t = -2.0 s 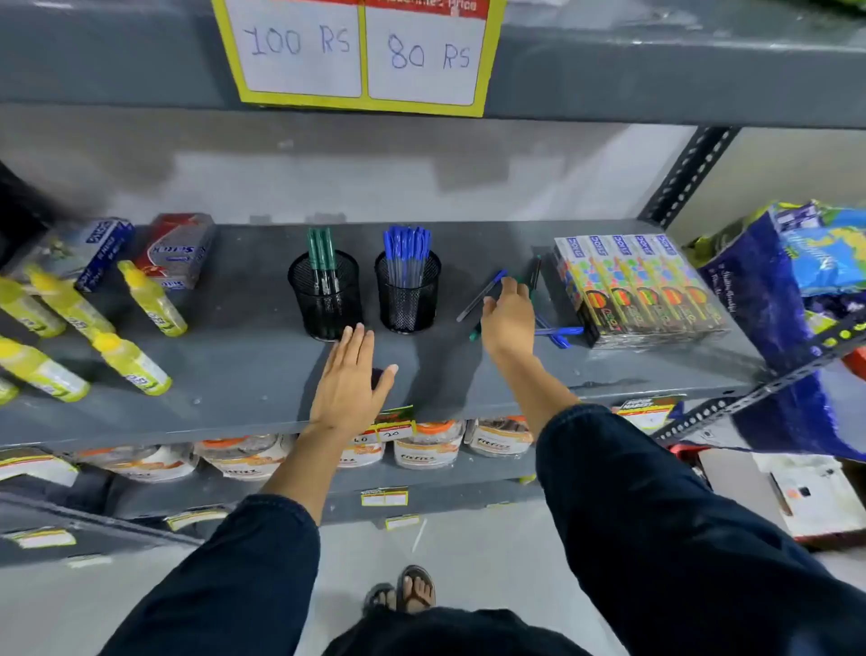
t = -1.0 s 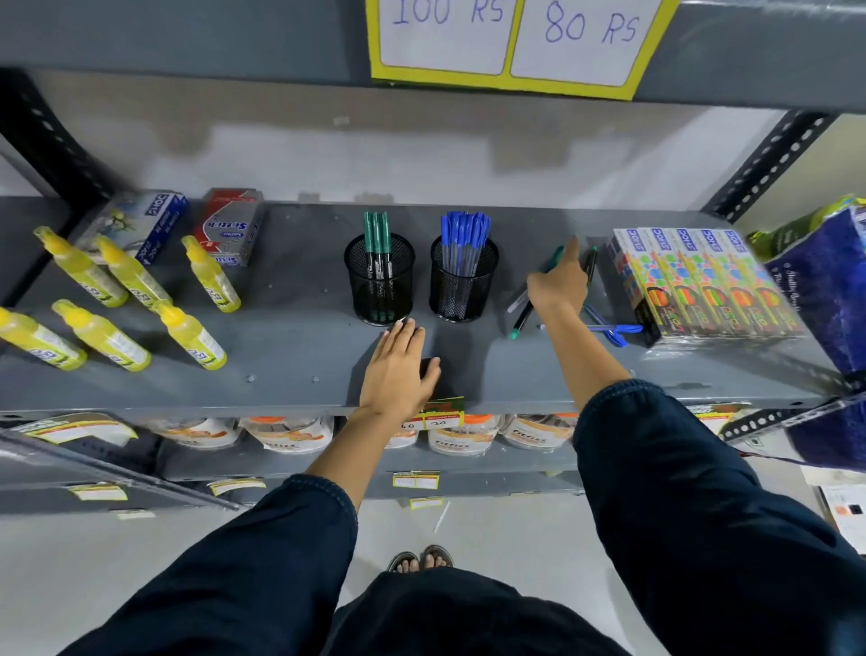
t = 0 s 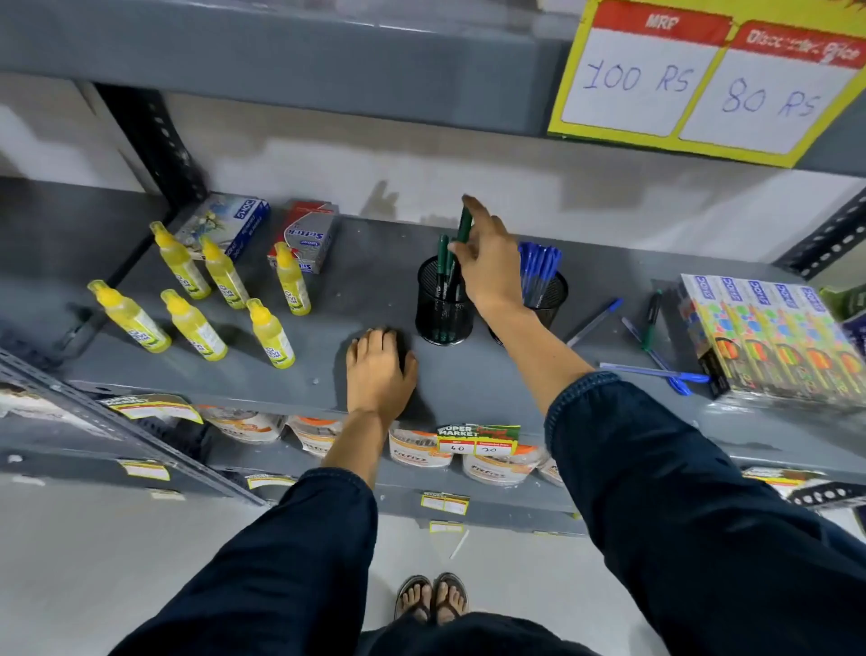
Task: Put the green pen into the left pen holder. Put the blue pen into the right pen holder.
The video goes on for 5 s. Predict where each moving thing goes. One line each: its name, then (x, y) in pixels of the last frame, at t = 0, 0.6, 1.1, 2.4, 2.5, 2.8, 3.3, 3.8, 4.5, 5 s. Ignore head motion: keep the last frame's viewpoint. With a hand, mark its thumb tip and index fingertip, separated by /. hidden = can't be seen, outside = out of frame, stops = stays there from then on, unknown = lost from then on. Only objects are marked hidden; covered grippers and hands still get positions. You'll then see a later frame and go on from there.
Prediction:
green pen: (459, 248) (457, 271) hidden hidden hidden hidden hidden hidden hidden hidden
green pen: (651, 321) (651, 321) (651, 321) (579, 213) (532, 217) (467, 254) (458, 268) hidden hidden hidden
blue ballpoint pen: (652, 372) (652, 372) (652, 372) (652, 372) (652, 372) (652, 372) (652, 372) (652, 372) (632, 362) (606, 249)
left hand: (407, 353)/(392, 340) (405, 353)/(389, 337) (448, 350)/(409, 329) (435, 354)/(406, 331) (434, 354)/(404, 333) (433, 355)/(405, 335) (431, 357)/(405, 337) (444, 362)/(409, 341) (448, 366)/(415, 347) (446, 366)/(416, 345)
right hand: (456, 241)/(465, 196) (483, 234)/(507, 194) (625, 331)/(650, 321) (618, 176)/(617, 172) (559, 184)/(558, 171) (475, 231)/(471, 212) (464, 239)/(469, 208) (620, 325)/(617, 310) (632, 373)/(631, 376) (613, 253)/(673, 194)

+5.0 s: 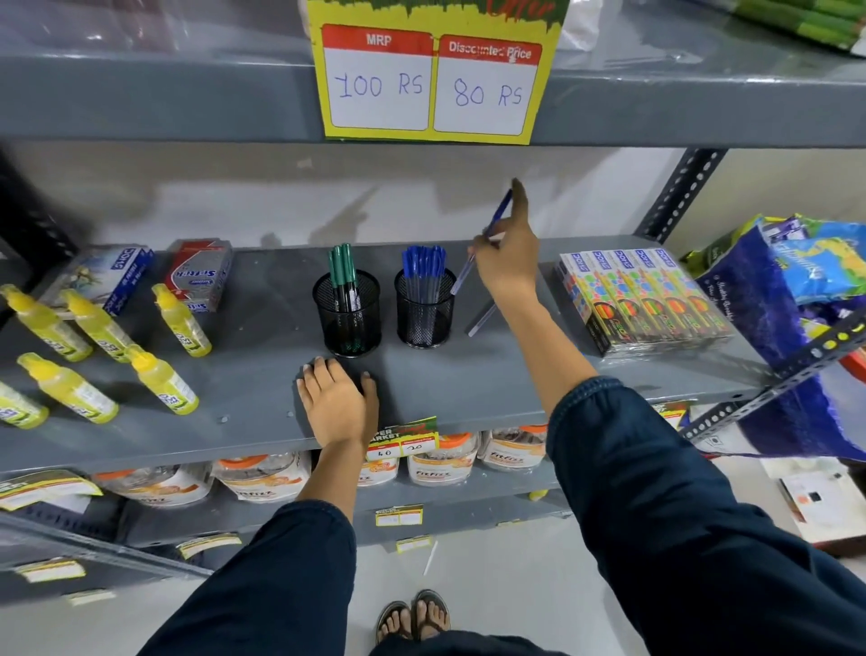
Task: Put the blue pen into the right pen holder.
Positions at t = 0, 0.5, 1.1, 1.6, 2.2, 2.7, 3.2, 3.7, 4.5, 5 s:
blue ballpoint pen: (482, 241) (431, 268) hidden hidden hidden hidden hidden hidden hidden hidden
blue ballpoint pen: (487, 314) (487, 314) (488, 308) (489, 354) (453, 240) (437, 281) hidden hidden hidden hidden
blue ballpoint pen: (547, 329) (547, 329) (547, 329) (547, 329) (547, 329) (547, 329) (521, 328) (489, 354) (468, 234) (434, 276)
right hand: (485, 243)/(521, 184) (430, 270)/(430, 231) (473, 329)/(474, 319) (489, 332)/(502, 317) (461, 221)/(468, 182) (452, 254)/(459, 223) (526, 344)/(527, 320) (503, 338)/(500, 332) (478, 224)/(488, 179) (445, 274)/(439, 244)

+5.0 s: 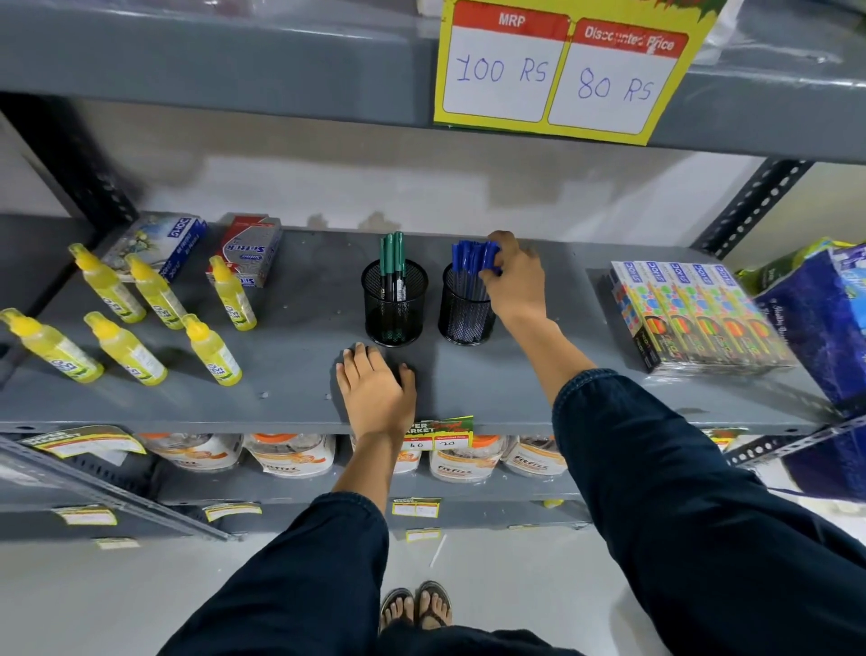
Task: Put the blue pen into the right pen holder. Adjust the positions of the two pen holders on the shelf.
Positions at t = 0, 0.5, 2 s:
black mesh holder with green pens: (394, 303) (394, 303) (395, 352)
black mesh holder with blue pens: (468, 304) (468, 304) (475, 356)
left hand: (399, 366)/(365, 347) (402, 358)/(364, 343) (424, 353)/(367, 304)
right hand: (495, 272)/(492, 240) (488, 256)/(522, 224) (452, 361)/(505, 308)

